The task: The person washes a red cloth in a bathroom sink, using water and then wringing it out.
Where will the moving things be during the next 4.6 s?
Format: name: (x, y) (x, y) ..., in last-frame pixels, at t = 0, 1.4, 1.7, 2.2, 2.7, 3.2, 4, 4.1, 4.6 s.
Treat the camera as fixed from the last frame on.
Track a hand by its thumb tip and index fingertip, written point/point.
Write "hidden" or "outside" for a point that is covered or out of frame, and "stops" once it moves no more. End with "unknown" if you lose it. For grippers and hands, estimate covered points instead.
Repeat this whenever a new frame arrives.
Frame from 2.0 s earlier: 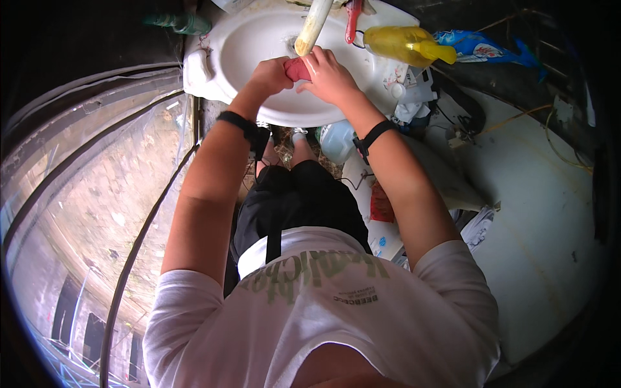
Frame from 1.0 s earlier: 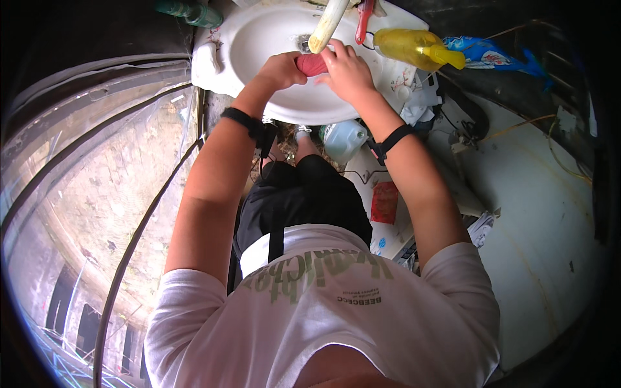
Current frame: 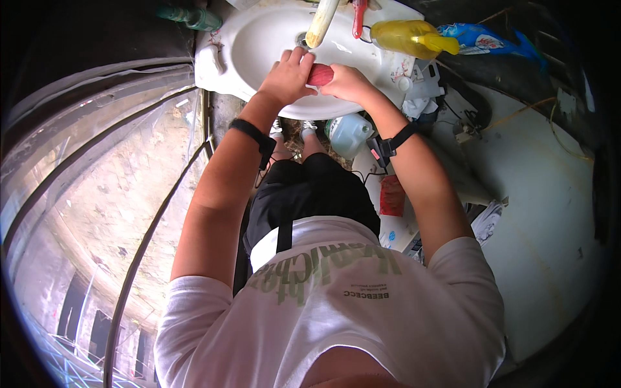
red cloth: (319, 75) (312, 74) (310, 62) (320, 69) (312, 74) (299, 53) (310, 81) (307, 74) (302, 65)
left hand: (309, 79)/(310, 59) (293, 61)/(296, 60) (314, 83)/(313, 65) (269, 57)/(269, 54) (270, 60)/(262, 60) (310, 77)/(308, 62) (293, 84)/(294, 76) (284, 70)/(289, 62) (286, 95)/(287, 75)
right hand: (321, 90)/(328, 83) (329, 69)/(332, 61) (310, 67)/(308, 66) (382, 71)/(377, 69) (362, 69)/(366, 64) (305, 58)/(311, 59) (325, 87)/(321, 73) (331, 79)/(325, 65) (327, 48)/(330, 39)

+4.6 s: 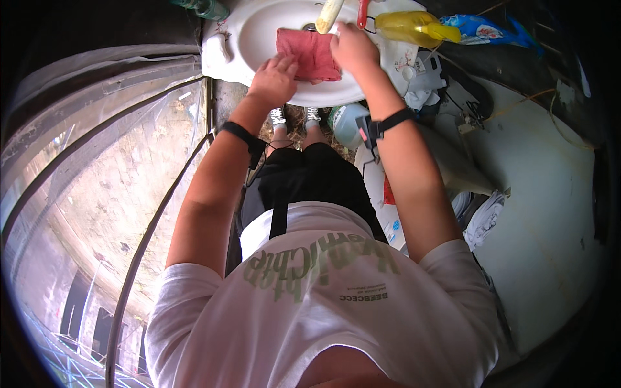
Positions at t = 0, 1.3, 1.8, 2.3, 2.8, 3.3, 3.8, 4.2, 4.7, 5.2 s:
red cloth: (309, 54) (310, 54) (313, 53) (300, 57) (296, 57) (307, 59) (287, 57) (284, 58) (295, 57) (311, 55)
left hand: (293, 83)/(294, 64) (309, 90)/(303, 72) (312, 87)/(305, 70) (310, 86)/(304, 72) (311, 85)/(304, 74) (308, 82)/(304, 68) (305, 84)/(301, 69) (304, 85)/(300, 69) (306, 82)/(301, 70) (309, 80)/(304, 62)
right hand: (334, 38)/(336, 29) outside outside (301, 43)/(307, 31) (293, 49)/(303, 40) (297, 35)/(302, 31) (286, 57)/(298, 52) (286, 58)/(296, 53) (293, 49)/(304, 41) (303, 39)/(312, 31)

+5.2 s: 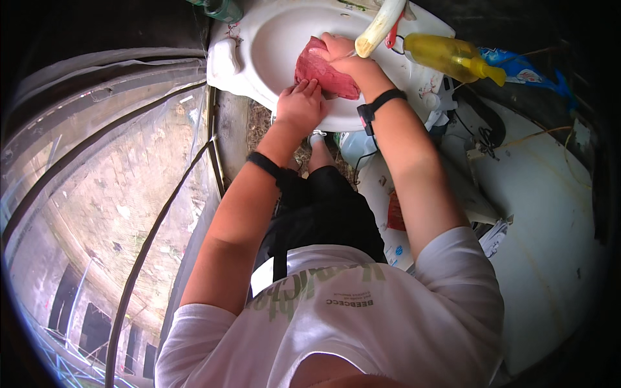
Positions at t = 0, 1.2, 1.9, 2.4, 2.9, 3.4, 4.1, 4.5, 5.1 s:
red cloth: (321, 70) (294, 71) (305, 68) (296, 66) (314, 68) (322, 76) (318, 78) (319, 74) (314, 71)
left hand: (319, 98)/(314, 78) (313, 105)/(308, 82) (312, 98)/(311, 80) (307, 101)/(305, 80) (309, 93)/(311, 76) (306, 81)/(311, 69) (312, 89)/(310, 67) (304, 82)/(304, 58) (320, 109)/(309, 82)
right hand: (312, 51)/(322, 42) (289, 57)/(310, 56) (306, 56)/(312, 54) (302, 53)/(309, 53) (318, 48)/(329, 51) (330, 87)/(327, 63) (322, 88)/(322, 69) (330, 81)/(323, 61) (313, 58)/(329, 52)

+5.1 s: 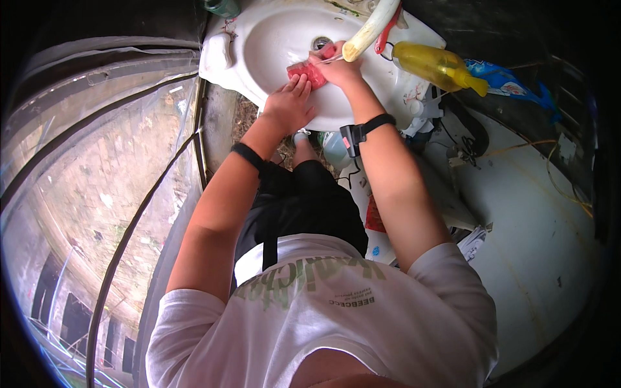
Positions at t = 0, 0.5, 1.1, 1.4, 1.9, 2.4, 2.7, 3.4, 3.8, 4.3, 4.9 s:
left hand: (311, 109)/(304, 81) (313, 105)/(306, 83) (310, 99)/(310, 78) (308, 100)/(309, 79) (306, 100)/(308, 79) (310, 98)/(311, 77) (307, 99)/(308, 78) (308, 78)/(312, 63) (304, 78)/(309, 62) (300, 80)/(302, 62) (301, 81)/(304, 62)
right hand: (311, 59)/(327, 55) (300, 60)/(308, 59) (316, 54)/(322, 55) (303, 53)/(312, 53) (307, 55)/(316, 56) (318, 59)/(326, 59) (321, 56)/(329, 58) (321, 95)/(321, 72) (319, 85)/(318, 66) (314, 84)/(315, 66) (319, 82)/(322, 63)

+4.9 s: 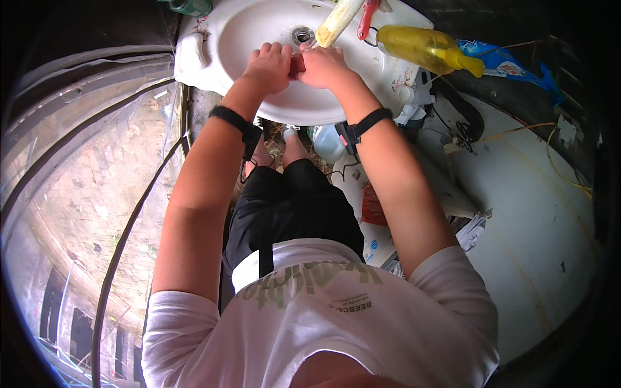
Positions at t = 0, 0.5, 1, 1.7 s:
red cloth: (296, 66) (296, 70) (303, 71) (284, 54)
left hand: (284, 74)/(286, 54) (283, 75)/(288, 56) (282, 79)/(283, 69) (293, 97)/(292, 84)
right hand: (303, 74)/(305, 54) (302, 76)/(301, 60) (304, 62)/(313, 52) (283, 55)/(295, 51)

